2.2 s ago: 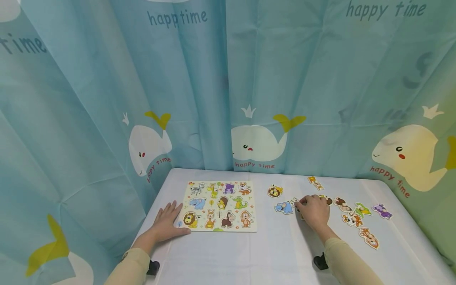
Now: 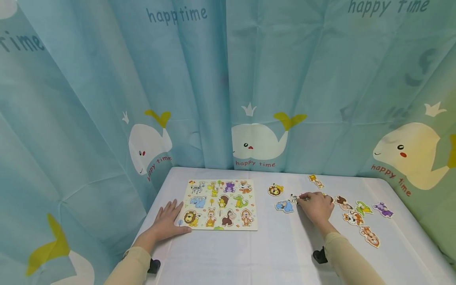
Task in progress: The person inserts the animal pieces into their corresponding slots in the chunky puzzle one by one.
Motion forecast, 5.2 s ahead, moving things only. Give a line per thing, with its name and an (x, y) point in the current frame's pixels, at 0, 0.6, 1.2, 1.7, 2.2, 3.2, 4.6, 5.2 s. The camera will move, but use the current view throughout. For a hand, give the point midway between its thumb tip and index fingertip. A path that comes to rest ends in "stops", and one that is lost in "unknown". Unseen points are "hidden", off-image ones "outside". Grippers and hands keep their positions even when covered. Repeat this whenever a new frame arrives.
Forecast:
zebra puzzle piece: (295, 199) (294, 198) (294, 198) (294, 198) (293, 193) (231, 189) (200, 189) (196, 189)
right hand: (301, 201) (301, 202) (301, 201) (300, 201) (298, 194) (234, 187) (202, 190) (199, 190)

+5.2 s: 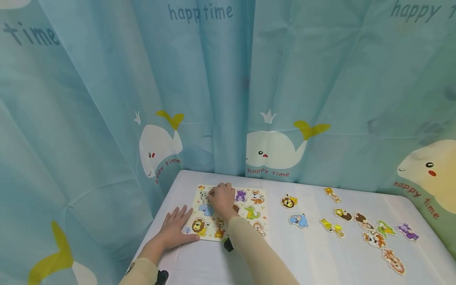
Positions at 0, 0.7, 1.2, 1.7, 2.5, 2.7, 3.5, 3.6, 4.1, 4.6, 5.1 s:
right hand: (208, 196) (206, 195) (206, 195) (208, 191) (243, 185) (258, 194) (334, 220) (338, 222) (337, 230) stops

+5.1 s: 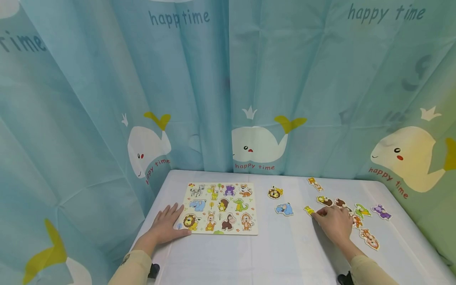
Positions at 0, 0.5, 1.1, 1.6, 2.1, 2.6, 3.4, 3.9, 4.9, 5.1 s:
yellow giraffe puzzle piece: (311, 211) (310, 212) (308, 212) (309, 214) (309, 214) (309, 213) (309, 214) (305, 208) (268, 192) (263, 191)
right hand: (317, 217) (317, 217) (313, 215) (313, 214) (314, 216) (313, 216) (313, 216) (310, 209) (272, 193) (267, 192)

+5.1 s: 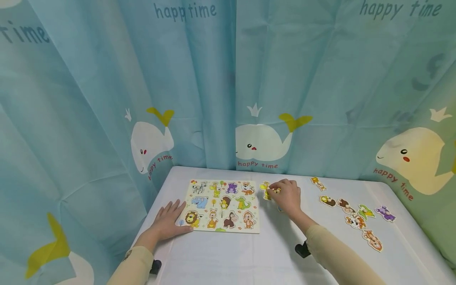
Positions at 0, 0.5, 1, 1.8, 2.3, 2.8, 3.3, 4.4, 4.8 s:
yellow giraffe puzzle piece: (266, 190) (254, 189) (244, 187) (222, 187) (216, 189) stops
right hand: (269, 191) (257, 189) (246, 186) (226, 187) (219, 189) (217, 189) (216, 190) (228, 180) (236, 179)

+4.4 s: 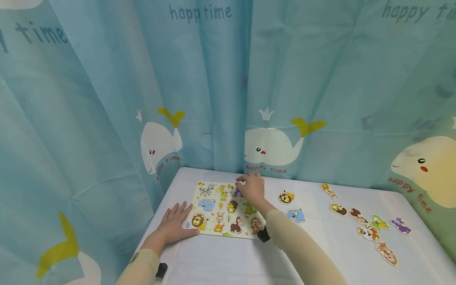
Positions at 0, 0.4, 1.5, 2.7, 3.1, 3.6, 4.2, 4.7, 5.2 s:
purple hippo puzzle piece: (400, 226) (400, 226) (400, 226) (400, 226) (402, 222) (401, 222) (401, 221) (400, 221) (396, 216)
right hand: (236, 183) (244, 183) (318, 192) (399, 229) (409, 234) (410, 233) (412, 233) (413, 235) (405, 223)

